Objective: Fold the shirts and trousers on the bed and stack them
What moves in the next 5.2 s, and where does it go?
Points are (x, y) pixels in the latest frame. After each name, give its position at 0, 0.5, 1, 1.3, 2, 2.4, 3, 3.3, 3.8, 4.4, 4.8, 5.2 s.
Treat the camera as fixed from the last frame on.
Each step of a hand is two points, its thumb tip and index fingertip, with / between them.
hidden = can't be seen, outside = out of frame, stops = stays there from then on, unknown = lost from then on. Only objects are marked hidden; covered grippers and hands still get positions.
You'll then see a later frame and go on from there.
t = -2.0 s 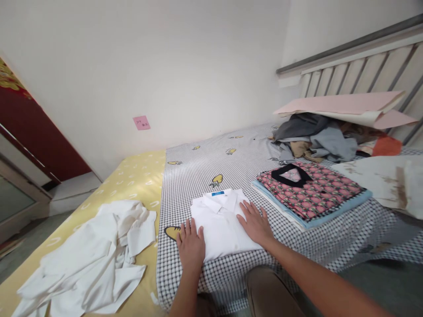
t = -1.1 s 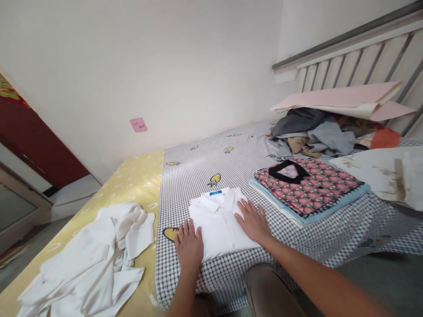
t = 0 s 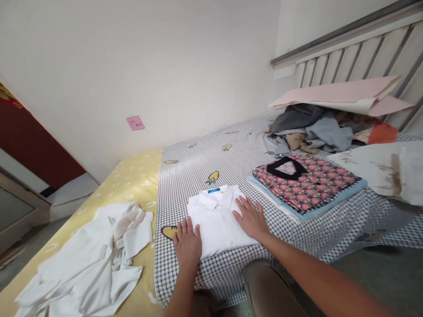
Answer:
folded white collared shirt: (219, 221) (219, 221) (219, 221) (219, 221) (219, 221) (219, 221) (225, 221) (225, 220) (226, 228) stops
left hand: (196, 227)/(188, 218) (195, 228)/(188, 220) (184, 249)/(185, 240) (190, 260)/(187, 252) (203, 256)/(196, 258) (205, 255)/(199, 258) (205, 249)/(199, 261) (204, 248)/(199, 260) (209, 265)/(208, 286) (210, 274)/(211, 300) unknown
right hand: (235, 211)/(236, 199) (235, 211)/(236, 200) (254, 210)/(251, 199) (290, 246)/(285, 240) (254, 262)/(244, 255) (253, 262)/(243, 254) (254, 257)/(244, 251) (253, 254)/(244, 249) (255, 252)/(244, 251) (255, 249)/(247, 252) (255, 249)/(244, 253) (250, 253)/(243, 259)

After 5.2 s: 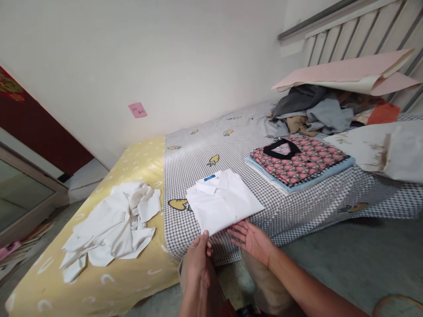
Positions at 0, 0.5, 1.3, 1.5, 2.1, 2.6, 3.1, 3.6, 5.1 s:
right hand: (242, 218)/(236, 222) (242, 221)/(245, 231) stops

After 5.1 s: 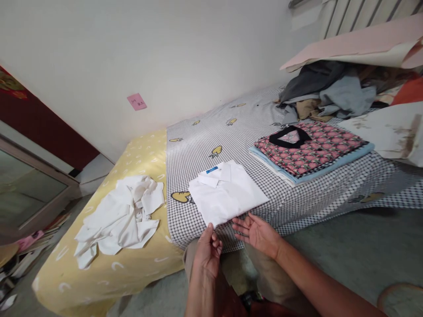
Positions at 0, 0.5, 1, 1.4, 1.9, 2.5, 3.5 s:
left hand: (212, 223)/(212, 230) (213, 223)/(212, 232) (212, 226)/(212, 234) (212, 225)/(212, 234) (211, 224)/(212, 237) (205, 224)/(213, 239) (201, 224)/(206, 224)
right hand: (245, 213)/(250, 224) (245, 213)/(250, 224) (245, 213)/(250, 224) (244, 214)/(247, 223) (240, 217)/(236, 218) (241, 217)/(237, 216) (240, 218)/(236, 214)

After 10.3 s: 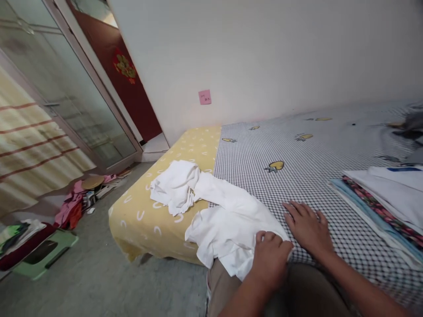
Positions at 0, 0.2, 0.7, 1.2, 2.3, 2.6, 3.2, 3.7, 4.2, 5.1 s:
crumpled white long-sleeved shirt: (231, 225) (232, 222) (238, 219) (241, 230) (256, 217) (260, 214) (259, 221) (278, 237) (282, 240) (305, 253)
left hand: (286, 255)/(289, 250) (279, 255)/(286, 238) (238, 243)/(234, 224) (233, 236)/(236, 238) (247, 246)/(244, 229) (243, 248)/(255, 235) (244, 244)/(244, 255) (240, 248)/(242, 251) (237, 212)/(237, 212) outside

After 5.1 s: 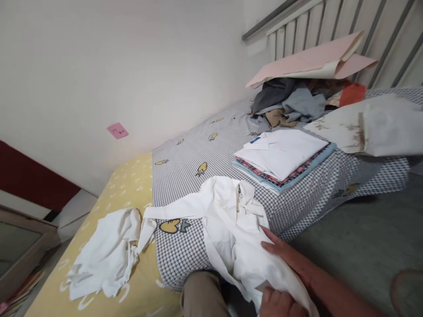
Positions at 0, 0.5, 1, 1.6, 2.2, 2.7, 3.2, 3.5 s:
crumpled white long-sleeved shirt: (239, 233) (236, 229) (233, 226) (240, 224) (226, 270) (212, 314) (207, 282) (204, 298)
right hand: (260, 238)/(252, 226) (287, 218)/(287, 209) (255, 244)/(246, 234) (268, 233)/(260, 228) (285, 255)/(274, 246) (290, 266)/(278, 251) (253, 316)/(224, 297) (255, 306)/(227, 285)

